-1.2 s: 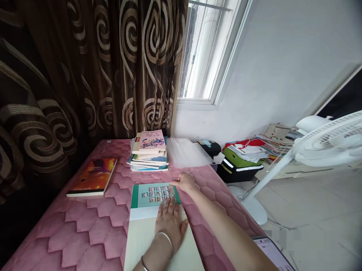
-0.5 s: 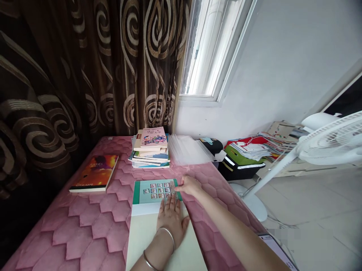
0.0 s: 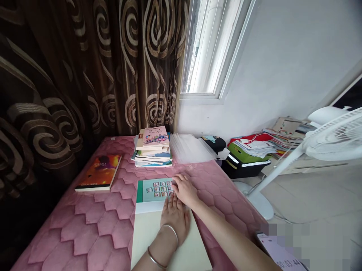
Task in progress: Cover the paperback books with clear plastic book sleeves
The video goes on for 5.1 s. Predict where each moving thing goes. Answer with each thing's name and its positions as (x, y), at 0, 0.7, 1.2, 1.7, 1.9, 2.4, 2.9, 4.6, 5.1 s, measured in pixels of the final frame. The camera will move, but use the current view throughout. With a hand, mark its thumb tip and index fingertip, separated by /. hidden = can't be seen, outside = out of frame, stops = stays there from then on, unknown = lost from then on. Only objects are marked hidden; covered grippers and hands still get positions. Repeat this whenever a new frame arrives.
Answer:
green paperback book in clear sleeve: (162, 217) (165, 217) (163, 214) (164, 218) (163, 217) (163, 216) (169, 203) (156, 203) (151, 204)
left hand: (188, 210)/(180, 198) (159, 198)/(156, 184) (151, 195)/(141, 184) (173, 254)/(180, 240) (177, 257)/(181, 250) (187, 263)/(186, 256) (137, 209)/(145, 210) (169, 197)/(170, 188) (161, 235)/(162, 220)
right hand: (175, 183)/(172, 179) (155, 189)/(156, 181) (170, 188)/(173, 180) (163, 189)/(162, 181) (159, 192)/(159, 180) (161, 188)/(164, 185) (188, 188)/(195, 192) (165, 190)/(163, 181) (146, 205)/(151, 191)

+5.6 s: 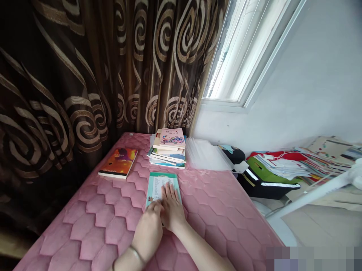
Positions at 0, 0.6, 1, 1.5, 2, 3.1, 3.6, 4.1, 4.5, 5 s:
green paperback book in clear sleeve: (163, 196) (165, 198) (165, 198) (165, 196) (173, 195) stops
left hand: (157, 215)/(167, 209) (165, 195)/(161, 183) (152, 193)/(152, 185) (153, 186)/(147, 183) unknown
right hand: (158, 201)/(162, 186) (166, 188)/(165, 177) (172, 184)/(174, 178) (178, 183)/(182, 184) (185, 183)/(187, 176) (176, 181)/(178, 174) (180, 209)/(177, 194) (175, 190)/(171, 180) (173, 181)/(175, 173) (182, 207)/(178, 193)

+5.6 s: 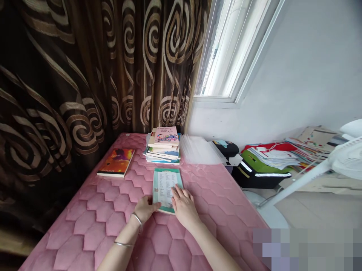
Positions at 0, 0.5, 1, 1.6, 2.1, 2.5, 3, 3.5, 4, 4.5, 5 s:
green paperback book in clear sleeve: (168, 189) (167, 175) (168, 188) stops
left hand: (160, 203)/(157, 200) (172, 193)/(176, 186) (188, 209)/(185, 203) (153, 183)/(152, 179) (154, 183)/(151, 178) (167, 178)/(168, 169) (162, 175)/(159, 166) (165, 177)/(164, 168) (163, 181)/(161, 171) (162, 189)/(161, 178) (152, 208)/(154, 195)
right hand: (174, 198)/(171, 188) (175, 173)/(166, 173) (176, 177)/(175, 178) (180, 178)/(178, 180) (178, 180)/(181, 182) (178, 181)/(178, 175) (166, 178)/(165, 171) (172, 172)/(175, 165) (172, 172)/(175, 165) (177, 190)/(176, 180) (185, 203)/(179, 195)

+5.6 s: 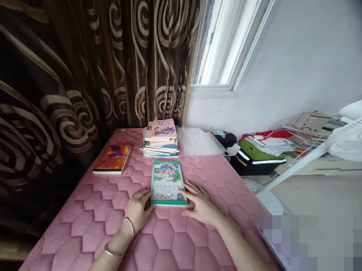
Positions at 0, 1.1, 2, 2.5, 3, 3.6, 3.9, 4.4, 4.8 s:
left hand: (151, 203)/(152, 192) (162, 203)/(168, 198) (150, 206)/(154, 197) (164, 204)/(167, 197) (152, 207)/(154, 196) (152, 207)/(156, 195) (153, 208)/(157, 191) (141, 191)/(141, 182) (144, 186)/(145, 176)
right hand: (182, 210)/(177, 189) (170, 208)/(169, 201) (188, 203)/(181, 198) (171, 206)/(170, 199) (184, 203)/(181, 197) (189, 197)/(181, 194) (172, 167)/(169, 164) (179, 168)/(183, 170) (188, 175)/(191, 183)

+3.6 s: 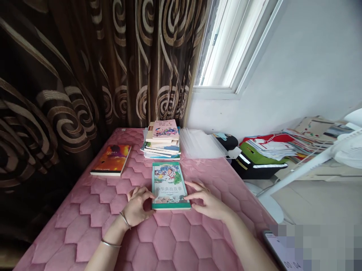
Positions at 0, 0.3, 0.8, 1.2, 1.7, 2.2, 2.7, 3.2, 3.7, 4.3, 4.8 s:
left hand: (153, 212)/(157, 199) (154, 213)/(158, 195) (141, 194)/(141, 185) (145, 190)/(145, 179) (150, 194)/(149, 177) (160, 195)/(163, 191) (153, 192)/(154, 188) (143, 192)/(150, 188) (140, 191)/(150, 187) (165, 193)/(162, 189) (145, 191)/(150, 187)
right hand: (192, 203)/(184, 200) (174, 170)/(170, 167) (181, 171)/(185, 173) (190, 179)/(194, 188) (190, 178)/(191, 186) (175, 189)/(177, 189) (180, 192)/(182, 191) (194, 192)/(189, 189) (197, 192)/(189, 189) (168, 194)/(172, 189) (190, 191)/(189, 189)

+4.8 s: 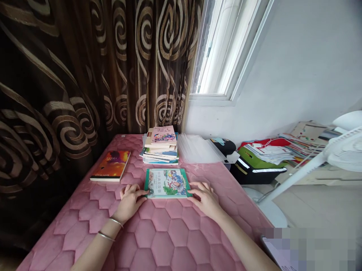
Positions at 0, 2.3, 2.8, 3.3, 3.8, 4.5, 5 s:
left hand: (145, 196)/(149, 193) (148, 182)/(153, 176) (151, 191)/(155, 187) (151, 186)/(155, 182) (166, 208)/(167, 202) (146, 205)/(153, 200) (160, 212)/(162, 204)
right hand: (189, 196)/(187, 194) (176, 186)/(179, 185) (178, 185)/(179, 186) (178, 185)/(178, 185) (170, 201)/(171, 196) (186, 204)/(178, 200) (174, 211)/(175, 202)

